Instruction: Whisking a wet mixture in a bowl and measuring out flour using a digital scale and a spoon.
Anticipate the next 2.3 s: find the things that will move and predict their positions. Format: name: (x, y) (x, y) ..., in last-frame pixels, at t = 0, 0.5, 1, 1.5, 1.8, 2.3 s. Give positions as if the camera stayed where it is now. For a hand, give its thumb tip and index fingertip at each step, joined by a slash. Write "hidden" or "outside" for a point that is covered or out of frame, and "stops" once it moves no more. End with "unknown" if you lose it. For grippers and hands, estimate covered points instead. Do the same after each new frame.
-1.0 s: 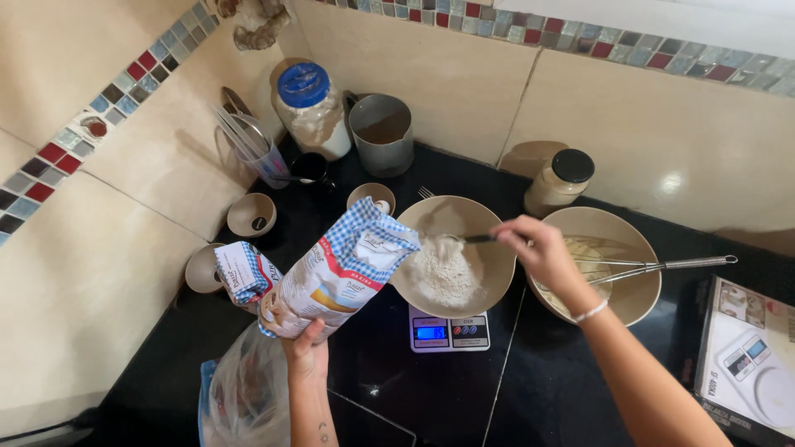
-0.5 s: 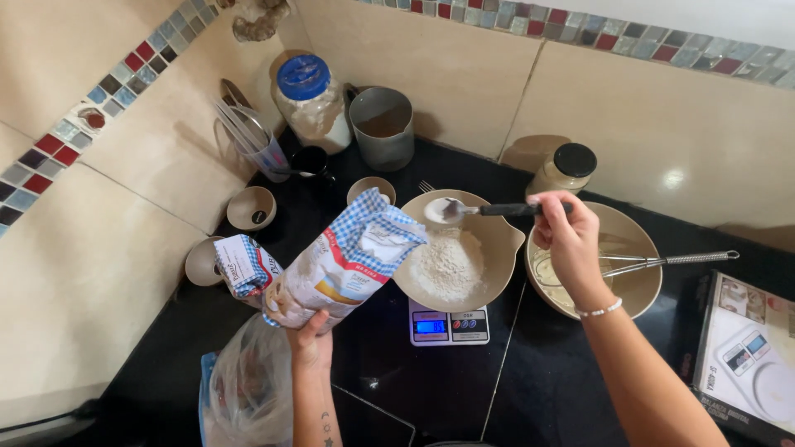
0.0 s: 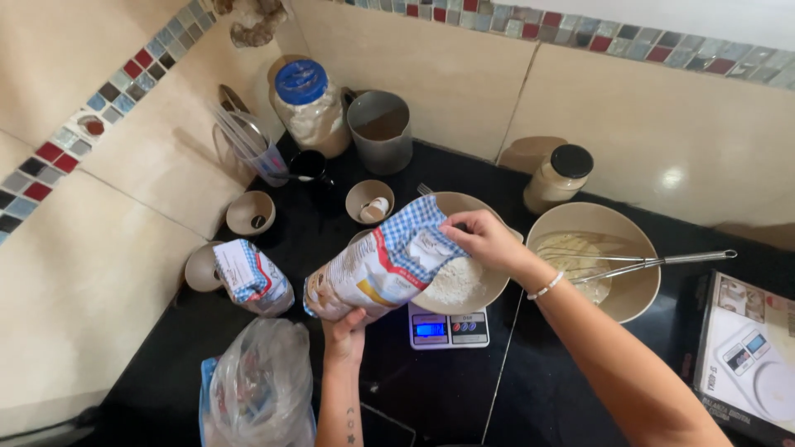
large blue-checkered flour bag: (376, 264) (371, 265) (365, 267) (333, 297) (334, 317) (317, 334)
black-handled metal spoon: (474, 219) (462, 228) (475, 216) (474, 243) (482, 239) (416, 307)
left hand: (355, 305)/(336, 273) (353, 307)/(329, 272) (346, 312)/(320, 277) (324, 341)/(350, 309) (319, 353)/(342, 327) (321, 364)/(335, 348)
right hand: (439, 229)/(437, 239) (485, 206)/(473, 217) (517, 192)/(503, 203) (495, 260)/(484, 252) (509, 246)/(502, 239) (451, 321)/(440, 311)

